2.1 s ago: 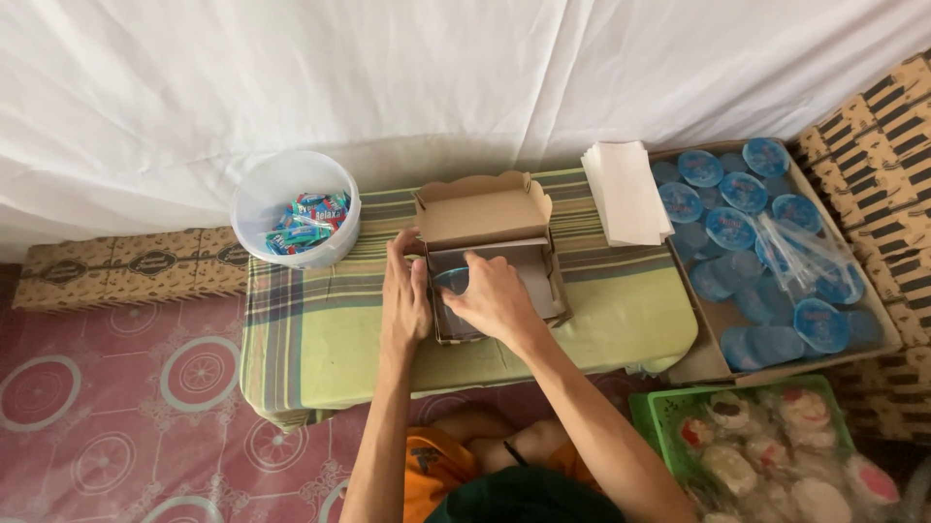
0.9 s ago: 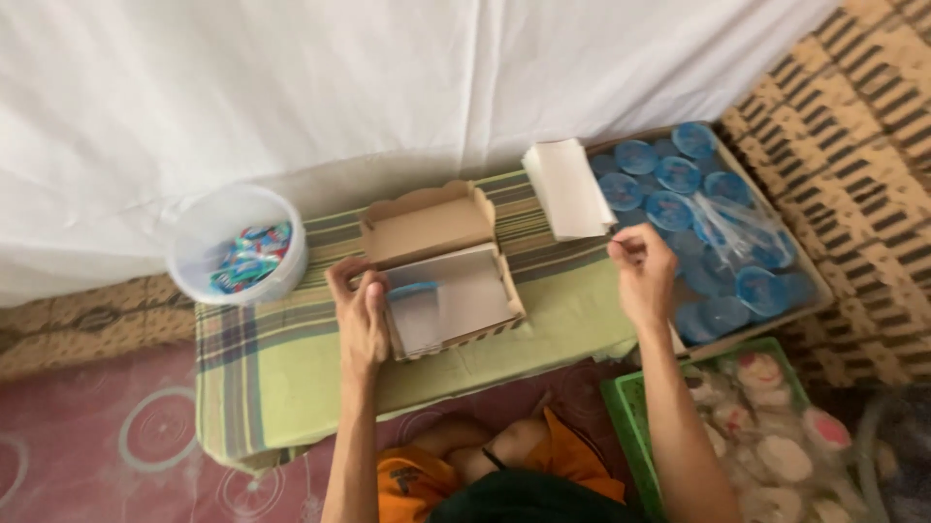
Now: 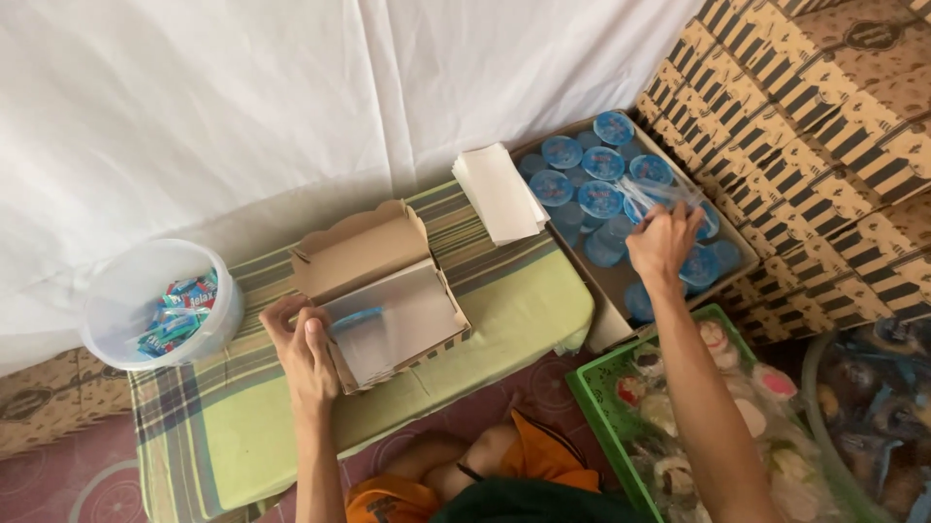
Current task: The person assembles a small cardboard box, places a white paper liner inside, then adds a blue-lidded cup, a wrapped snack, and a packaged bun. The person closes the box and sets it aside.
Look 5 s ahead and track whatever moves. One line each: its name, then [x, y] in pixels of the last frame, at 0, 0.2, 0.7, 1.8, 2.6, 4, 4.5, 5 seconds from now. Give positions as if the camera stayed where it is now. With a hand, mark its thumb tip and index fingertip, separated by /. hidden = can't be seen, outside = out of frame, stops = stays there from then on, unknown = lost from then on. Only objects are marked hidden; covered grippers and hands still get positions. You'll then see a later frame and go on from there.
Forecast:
thin wrapped straw: hidden hidden [611, 189] [355, 300] [346, 303] hidden hidden hidden
left hand: [312, 323]/[330, 328] [313, 323]/[330, 328] [307, 326]/[325, 333] [319, 320]/[323, 322] [325, 318]/[324, 319] [314, 319]/[316, 310] [322, 307]/[316, 306] [328, 302]/[323, 301]
right hand: [642, 226]/[648, 228] [645, 225]/[652, 226] [630, 207]/[632, 212] [384, 279]/[383, 291] [377, 288]/[369, 292] [480, 275]/[480, 281] [665, 322]/[663, 317] [676, 388]/[665, 371]

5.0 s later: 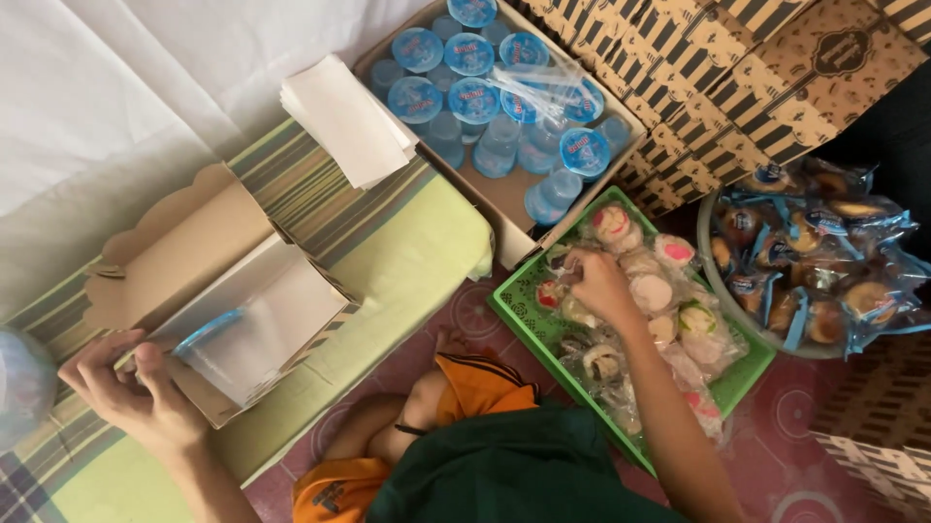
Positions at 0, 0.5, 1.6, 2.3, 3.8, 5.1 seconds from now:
wrapped white and purple cupcake: hidden hidden [573, 262] [456, 226] [275, 331] [258, 343]
left hand: [141, 343]/[141, 339] [143, 341]/[140, 337] [144, 345]/[138, 338] [139, 360]/[139, 347] [123, 362]/[129, 353] [228, 364]/[203, 362]
right hand: [579, 286]/[567, 272] [570, 345]/[570, 338] [595, 259]/[587, 240] [498, 229]/[502, 204] [290, 337]/[247, 328] [249, 321]/[259, 317]

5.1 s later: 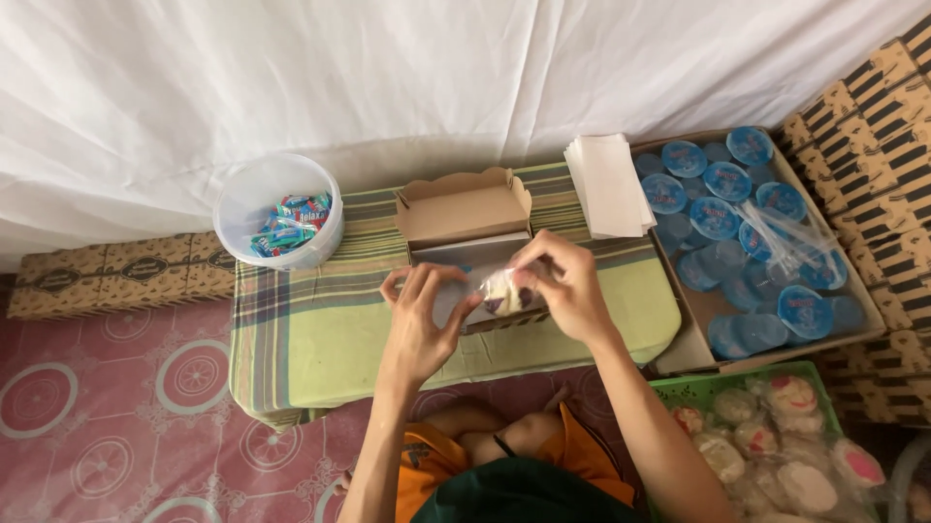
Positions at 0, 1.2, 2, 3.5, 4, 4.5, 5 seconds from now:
left hand: [482, 293]/[469, 281] [472, 286]/[471, 281] [453, 282]/[458, 288] [468, 274]/[471, 277] [490, 285]/[484, 256] [461, 282]/[461, 282] [474, 293]/[463, 269]
right hand: [504, 274]/[509, 276] [529, 254]/[529, 262] [535, 261]/[526, 267] [529, 256]/[534, 264] [501, 265]/[507, 271] [537, 247]/[538, 258] [506, 248]/[512, 255]

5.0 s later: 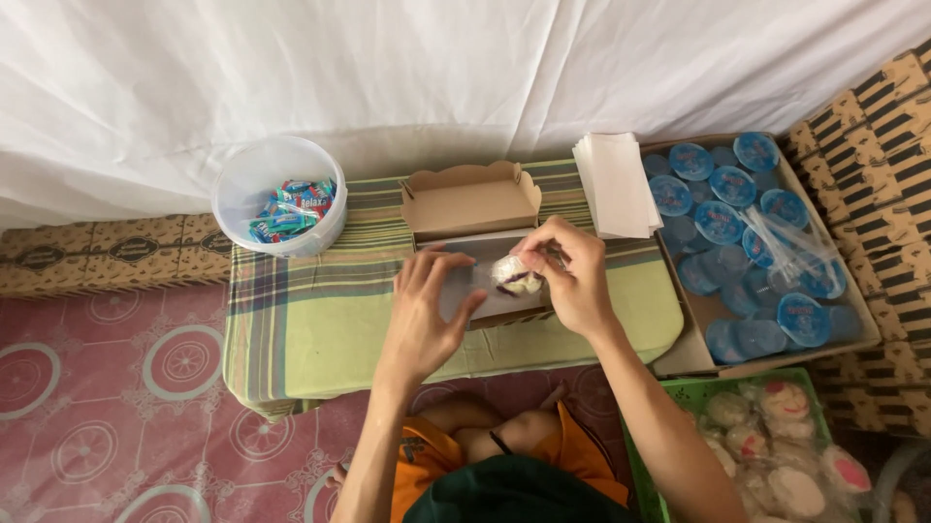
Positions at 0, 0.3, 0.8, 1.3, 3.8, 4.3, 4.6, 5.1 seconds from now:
wrapped white and purple cupcake: [516, 275] [518, 273] [505, 276] [512, 294] [503, 293] stops
bun in blue and clear packet: hidden hidden hidden hidden outside [755, 328] [629, 300] [614, 262]
left hand: [484, 291]/[474, 267] [502, 295]/[482, 265] [489, 270]/[487, 238] [504, 284]/[509, 271] unknown
right hand: [519, 247]/[525, 254] [530, 240]/[536, 244] [534, 262]/[526, 245] [524, 276]/[516, 277] outside [758, 341]/[798, 319] [629, 295]/[642, 269] [605, 271]/[613, 239]

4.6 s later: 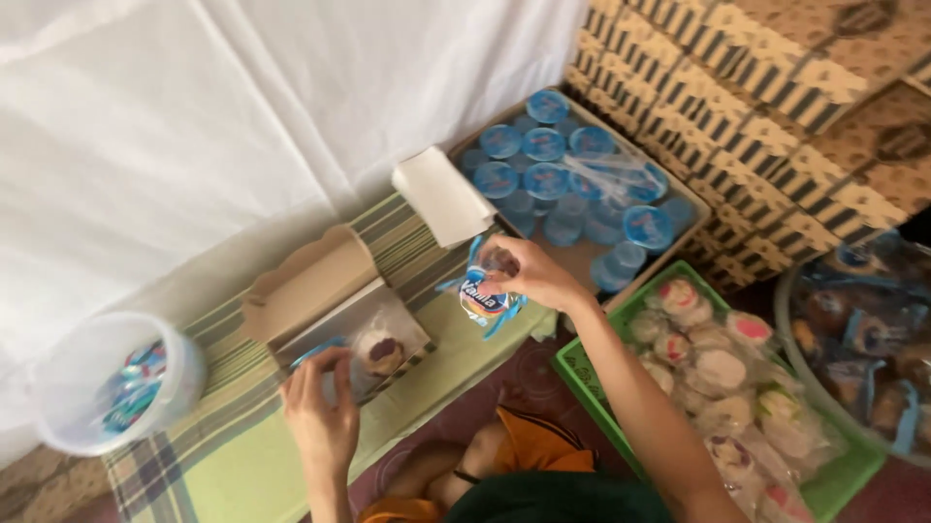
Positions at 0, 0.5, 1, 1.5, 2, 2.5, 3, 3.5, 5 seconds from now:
bun in blue and clear packet: [487, 293] [453, 271] [458, 271] [458, 271] [458, 272] [458, 268] [457, 268] [457, 272] [422, 287]
right hand: [484, 291]/[484, 262] [452, 282]/[441, 253] [440, 322]/[426, 265] [440, 324]/[430, 268] [442, 319]/[422, 278] [436, 287]/[428, 267] [425, 311]/[415, 271] [466, 311]/[441, 267] [455, 277]/[440, 242]

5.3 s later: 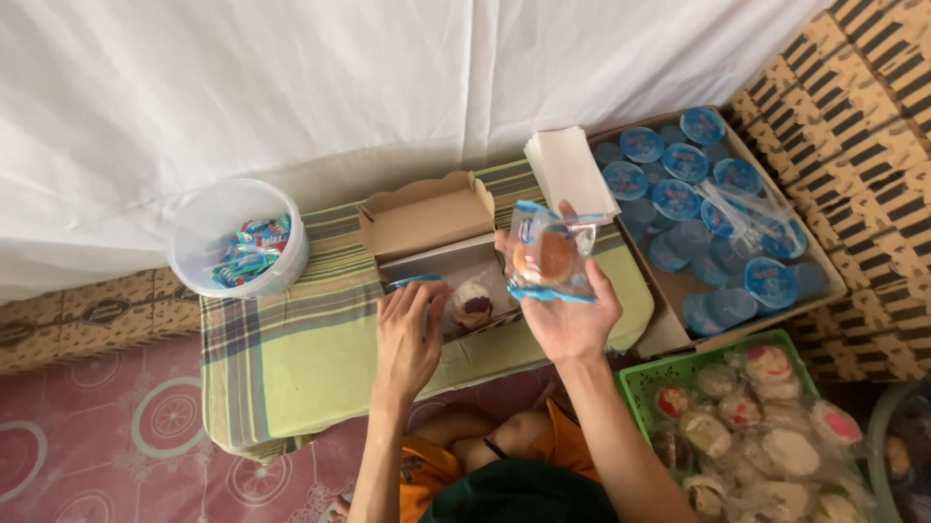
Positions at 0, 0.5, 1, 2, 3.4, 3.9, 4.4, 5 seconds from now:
bun in blue and clear packet: [550, 254] [524, 220] [473, 250] [463, 270] stops
left hand: [440, 293]/[451, 298] [443, 299]/[453, 304] [443, 300]/[450, 303] [443, 300]/[442, 295] [447, 302]/[446, 296] [447, 300]/[445, 295] [342, 270]/[345, 256] [264, 267]/[275, 265]
right hand: [593, 253]/[563, 211] [529, 222]/[568, 161] [479, 263]/[455, 233] [470, 264]/[432, 238] [495, 268]/[483, 260] [513, 282]/[499, 246] [494, 281]/[492, 246] [491, 281]/[487, 250]

